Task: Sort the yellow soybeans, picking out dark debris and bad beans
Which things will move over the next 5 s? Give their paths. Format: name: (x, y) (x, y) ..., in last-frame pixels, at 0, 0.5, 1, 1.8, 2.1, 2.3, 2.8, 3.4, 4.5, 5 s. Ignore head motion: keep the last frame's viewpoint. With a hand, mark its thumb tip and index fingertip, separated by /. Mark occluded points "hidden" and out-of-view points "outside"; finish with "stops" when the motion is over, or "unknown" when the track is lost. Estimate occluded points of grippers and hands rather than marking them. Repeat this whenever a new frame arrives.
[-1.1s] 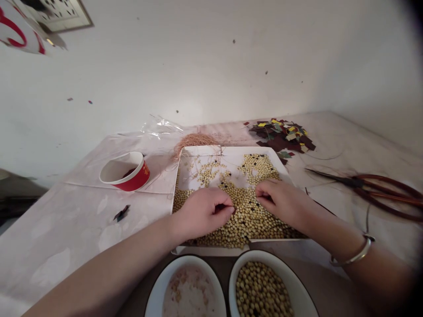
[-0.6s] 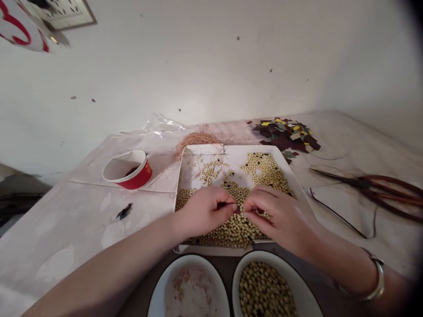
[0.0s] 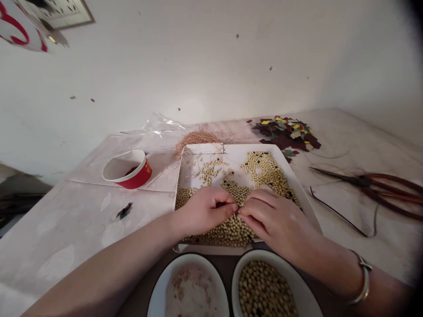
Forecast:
yellow soybean: (239, 216) (239, 217) (244, 260) hidden hidden hidden hidden hidden hidden hidden
right hand: (244, 214)/(247, 223) (244, 213)/(246, 223) (249, 257)/(252, 263) (259, 195)/(257, 196) (253, 203)/(253, 206) (251, 205)/(250, 208) (251, 205)/(252, 209) (251, 206)/(249, 206) (250, 207)/(247, 208) (250, 207)/(244, 207)

